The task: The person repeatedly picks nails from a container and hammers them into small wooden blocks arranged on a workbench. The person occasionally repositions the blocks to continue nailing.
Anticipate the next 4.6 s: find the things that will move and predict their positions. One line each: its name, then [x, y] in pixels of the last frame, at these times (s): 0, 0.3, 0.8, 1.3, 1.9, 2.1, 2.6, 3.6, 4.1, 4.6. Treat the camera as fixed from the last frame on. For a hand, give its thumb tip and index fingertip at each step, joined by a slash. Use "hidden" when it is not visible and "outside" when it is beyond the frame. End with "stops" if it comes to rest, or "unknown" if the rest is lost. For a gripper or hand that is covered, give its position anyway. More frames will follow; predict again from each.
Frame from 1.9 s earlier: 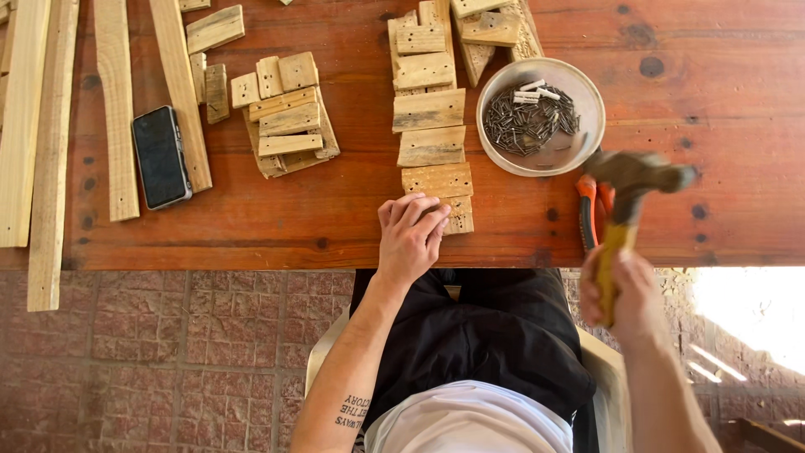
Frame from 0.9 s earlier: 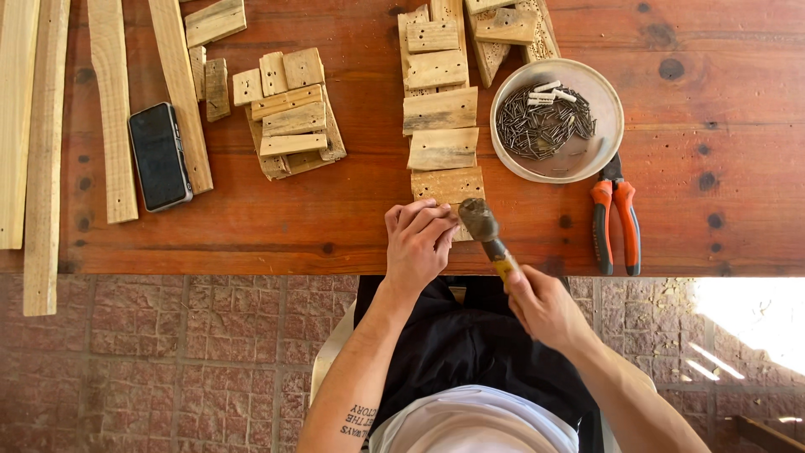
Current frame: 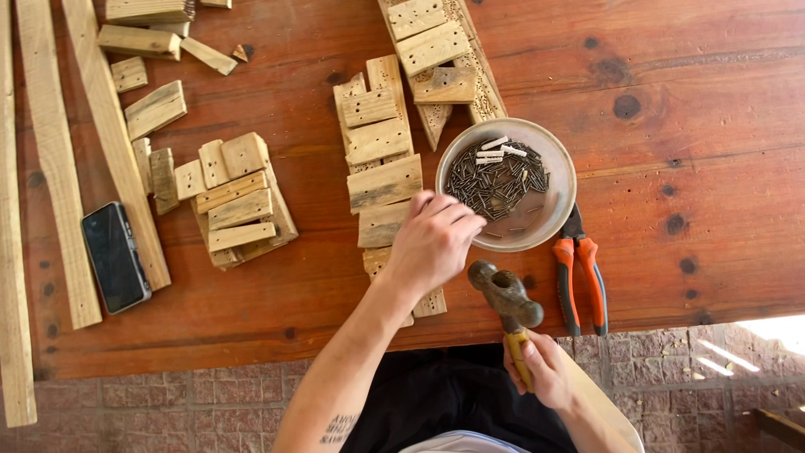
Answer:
ball-peen hammer with yellow handle: [512, 323] [512, 316] [511, 323] [512, 318] [509, 310] [494, 317] [436, 332] [430, 334] [424, 340] [464, 323]
left hand: [474, 228]/[483, 224] [486, 202]/[494, 207] [514, 218]/[517, 228] [449, 235]/[462, 224] [390, 300]/[393, 298] [389, 298]/[378, 300] [389, 301]/[382, 304] [387, 321]/[386, 316] [387, 320]/[384, 315] [381, 319]/[383, 311]
right hand: [524, 343]/[510, 363] [525, 336]/[505, 358] [525, 339]/[515, 367] [523, 339]/[507, 358] [521, 336]/[503, 354] [505, 343]/[493, 366] [454, 358]/[445, 386] [452, 356]/[442, 390] [447, 363]/[439, 396] [481, 346]/[462, 370]

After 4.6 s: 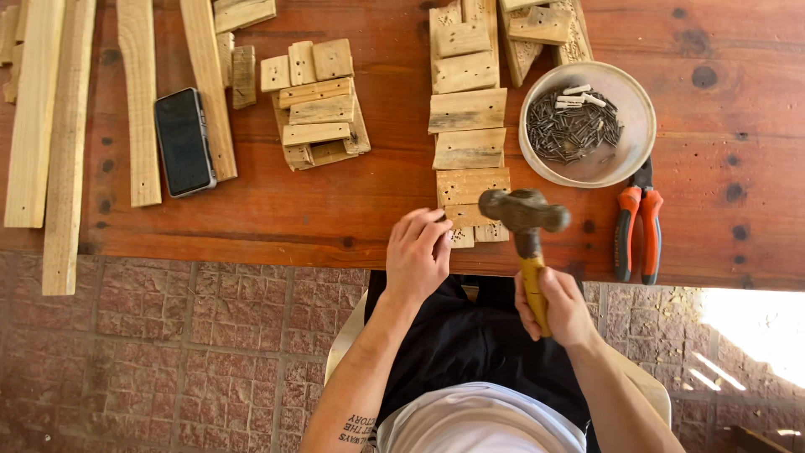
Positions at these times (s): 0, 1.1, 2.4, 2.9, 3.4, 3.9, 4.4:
ball-peen hammer with yellow handle: [528, 247] [576, 263] [577, 259] [580, 254] [578, 259] [582, 252] [570, 246]
left hand: [447, 232]/[451, 225] [604, 141]/[595, 148] [600, 142]/[604, 125] [613, 145]/[605, 124] [627, 115]/[624, 111] [491, 168]/[499, 153] [485, 176]/[501, 171]
right hand: [544, 267]/[517, 292] [597, 274]/[561, 290] [597, 273]/[583, 301] [603, 267]/[584, 300] [601, 277]/[562, 289] [598, 269]/[562, 294] [580, 267]/[556, 287]

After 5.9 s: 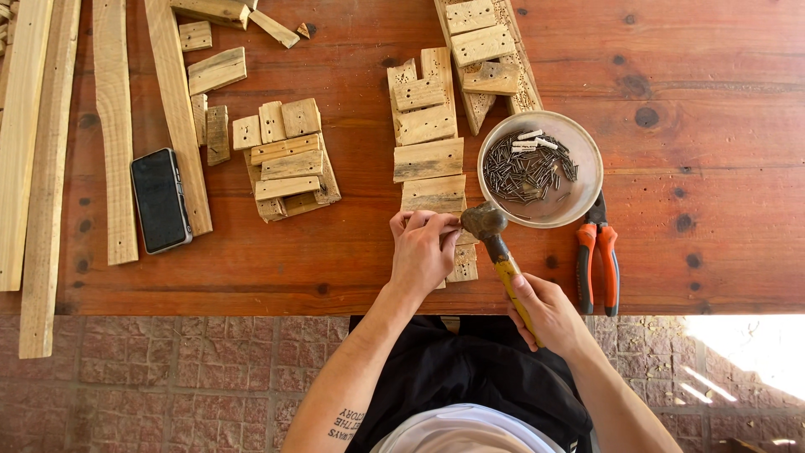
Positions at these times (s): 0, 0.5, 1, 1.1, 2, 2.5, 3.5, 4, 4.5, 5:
ball-peen hammer with yellow handle: [499, 254] [517, 253] [502, 251] [500, 256] [546, 283] [539, 283] [543, 277] [546, 278] [547, 282] [504, 249]
left hand: [459, 235]/[458, 222] [441, 250]/[446, 244] [442, 249]/[447, 242] [441, 250]/[447, 243] [475, 230]/[469, 229] [518, 174]/[521, 179] [513, 189]/[509, 191] [525, 190]/[526, 185] [469, 201]/[467, 203] [415, 242]/[414, 227]
right hand: [519, 275]/[507, 308] [533, 275]/[517, 307] [521, 272]/[509, 300] [523, 277]/[511, 310] [559, 302]/[545, 324] [559, 303]/[544, 324] [565, 301]/[547, 323] [567, 301]/[550, 326] [561, 302]/[542, 323] [516, 272]/[498, 293]

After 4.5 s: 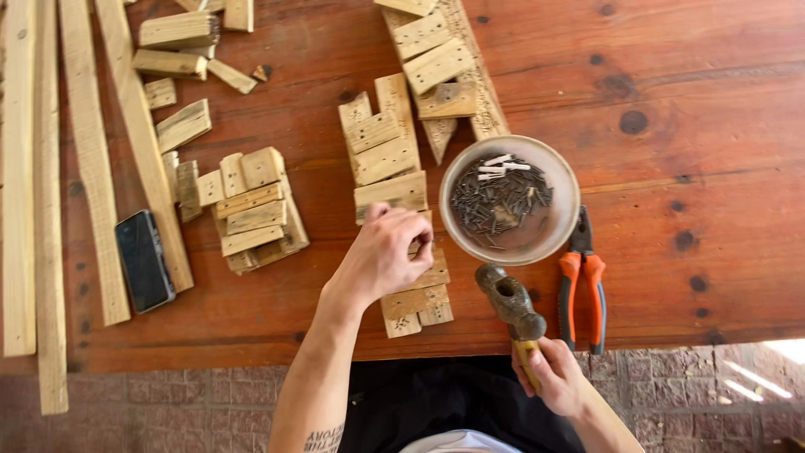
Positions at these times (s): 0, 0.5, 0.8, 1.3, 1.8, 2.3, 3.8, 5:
ball-peen hammer with yellow handle: [521, 326] [468, 296] [449, 293] [440, 303] [429, 301] [450, 323] [522, 336] [523, 338]
left hand: [428, 248]/[425, 251] [380, 290]/[376, 276] [376, 285]/[378, 270] [380, 282]/[374, 274] [385, 283]/[376, 275] [386, 326]/[384, 309] [389, 290]/[385, 279] [458, 196]/[472, 207]
right hand: [532, 353]/[520, 368] [478, 326]/[468, 342] [461, 319]/[448, 340] [457, 328]/[447, 358] [450, 324]/[446, 355] [456, 359]/[450, 375] [527, 362]/[506, 369] [534, 359]/[526, 366]

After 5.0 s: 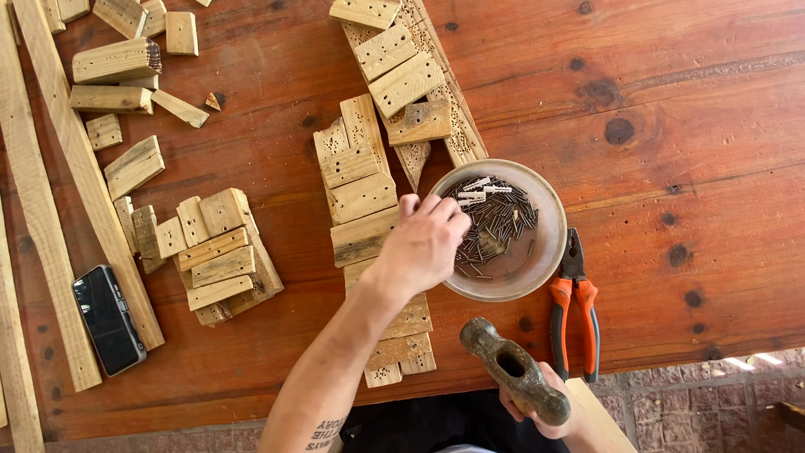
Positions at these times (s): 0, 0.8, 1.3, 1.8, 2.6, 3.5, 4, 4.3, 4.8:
ball-peen hammer with yellow handle: [518, 379] [526, 360] [504, 355] [449, 322] [458, 319] [446, 329] [502, 358] [494, 366] [490, 370]
left hand: [438, 232]/[454, 241] [395, 270]/[395, 263] [392, 274]/[399, 270] [399, 277]/[388, 271] [370, 311]/[373, 300] [370, 310]/[375, 299] [398, 291]/[400, 267] [406, 278]/[403, 272] [454, 245]/[458, 242]
right hand: [531, 408]/[523, 405] [535, 393]/[511, 396] [512, 384]/[498, 395] [459, 353]/[464, 377] [468, 349]/[453, 368] [457, 357]/[442, 377] [511, 390]/[494, 395] [512, 398]/[518, 412] [514, 398]/[511, 400]

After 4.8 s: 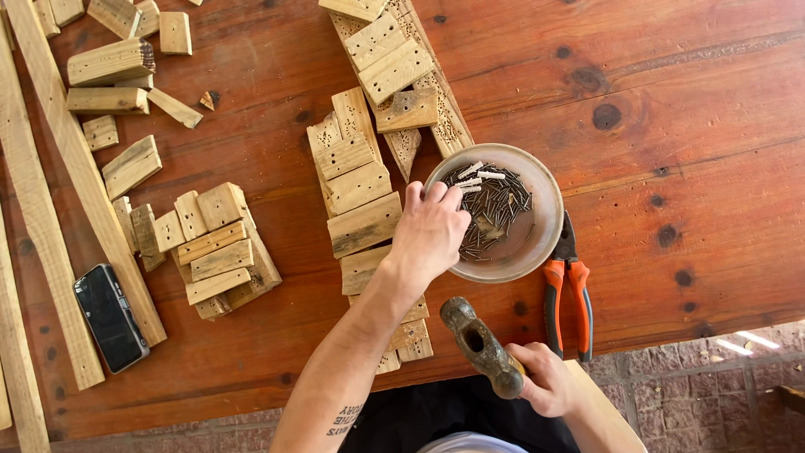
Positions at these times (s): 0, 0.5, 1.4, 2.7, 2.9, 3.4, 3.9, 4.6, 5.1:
ball-peen hammer with yellow handle: [489, 354] [488, 350] [498, 338] [403, 299] [407, 297] [394, 292] [447, 316] [483, 319] [487, 318]
long wooden assembly of nailed blocks: [366, 232] [366, 232] [366, 232] [366, 232] [366, 232] [366, 232] [366, 232] [376, 231] [381, 251]
left hand: [450, 233]/[454, 230] [445, 227]/[454, 221] [342, 275]/[347, 262] [353, 280]/[340, 272] [359, 332]/[354, 310] [364, 336]/[355, 315] [351, 325]/[345, 298] [363, 152]/[347, 114] [367, 152]/[349, 123]
right hand: [513, 379]/[511, 382] [514, 378]/[505, 382] [510, 364]/[490, 356] [422, 318]/[423, 352] [428, 317]/[426, 350] [410, 313]/[416, 346] [456, 346]/[456, 364] [489, 346]/[485, 368] [490, 343]/[488, 361]

